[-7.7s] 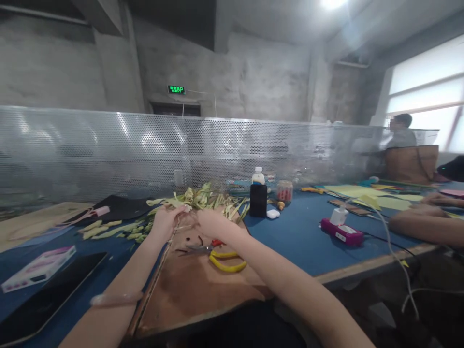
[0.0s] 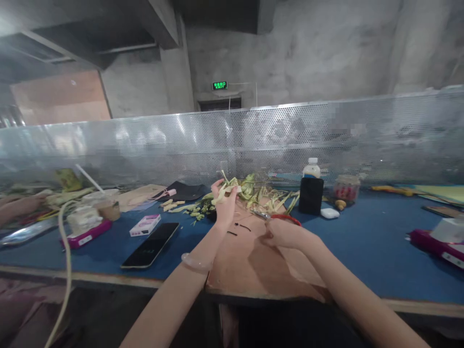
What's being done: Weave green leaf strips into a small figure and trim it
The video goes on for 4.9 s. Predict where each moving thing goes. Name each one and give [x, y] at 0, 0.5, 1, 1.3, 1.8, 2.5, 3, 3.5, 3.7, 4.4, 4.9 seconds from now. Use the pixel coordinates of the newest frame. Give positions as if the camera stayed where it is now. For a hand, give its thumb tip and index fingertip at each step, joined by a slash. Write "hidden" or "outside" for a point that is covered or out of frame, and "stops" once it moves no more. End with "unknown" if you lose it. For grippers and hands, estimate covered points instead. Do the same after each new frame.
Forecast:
woven green leaf strip figure: [227, 189] [225, 189] [232, 191] [236, 192] [239, 194] [249, 201] stops

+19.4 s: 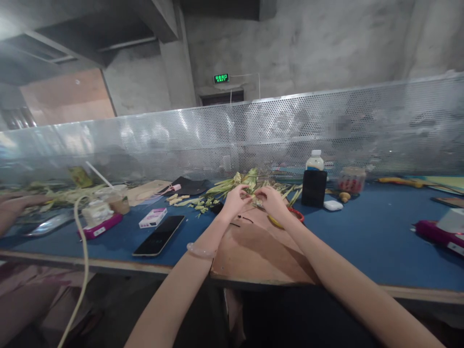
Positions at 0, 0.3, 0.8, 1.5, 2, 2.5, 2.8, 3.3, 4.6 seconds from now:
left hand: [252, 200]/[250, 188] [253, 201]/[251, 189] [255, 201]/[253, 189] [260, 198]/[256, 184] [259, 197]/[253, 185] [252, 191]/[243, 181] [253, 190]/[247, 182] [255, 194]/[247, 182] [256, 194]/[249, 187]

